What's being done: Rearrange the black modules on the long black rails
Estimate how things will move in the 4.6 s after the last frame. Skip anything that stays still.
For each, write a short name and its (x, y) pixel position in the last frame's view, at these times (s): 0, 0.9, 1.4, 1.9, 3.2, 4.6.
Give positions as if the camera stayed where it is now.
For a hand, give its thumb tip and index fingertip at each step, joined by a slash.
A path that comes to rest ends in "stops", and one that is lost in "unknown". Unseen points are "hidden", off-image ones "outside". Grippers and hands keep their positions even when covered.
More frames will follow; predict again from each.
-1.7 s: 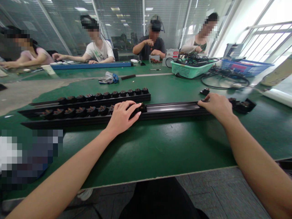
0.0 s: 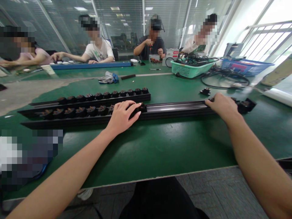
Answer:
black socket module: (213, 100) (213, 100) (221, 99) (227, 99) (229, 101) (229, 101)
left hand: (139, 113)/(141, 106) (138, 113)/(142, 105) (139, 113)/(141, 106) (139, 113)/(141, 106) (139, 113)/(141, 106) (134, 109)/(136, 105)

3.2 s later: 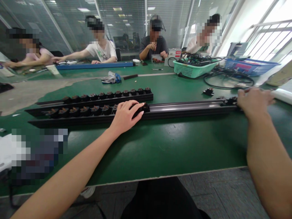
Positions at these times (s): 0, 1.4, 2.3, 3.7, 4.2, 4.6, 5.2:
black socket module: (146, 108) (147, 107) (151, 105) (156, 105) (158, 105) (160, 104) (162, 106)
left hand: (142, 113)/(144, 105) (137, 109)/(139, 105) stops
right hand: (241, 89)/(246, 91) (143, 109)/(145, 107) (147, 109)/(149, 107) (152, 109)/(154, 106) (154, 109)/(155, 106) (156, 109)/(158, 106) (157, 110)/(157, 107)

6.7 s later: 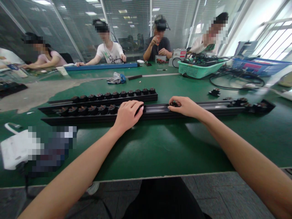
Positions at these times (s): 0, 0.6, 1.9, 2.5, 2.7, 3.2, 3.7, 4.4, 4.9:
black socket module: (174, 104) (176, 104) (179, 103) (179, 103) (179, 103) (181, 104) stops

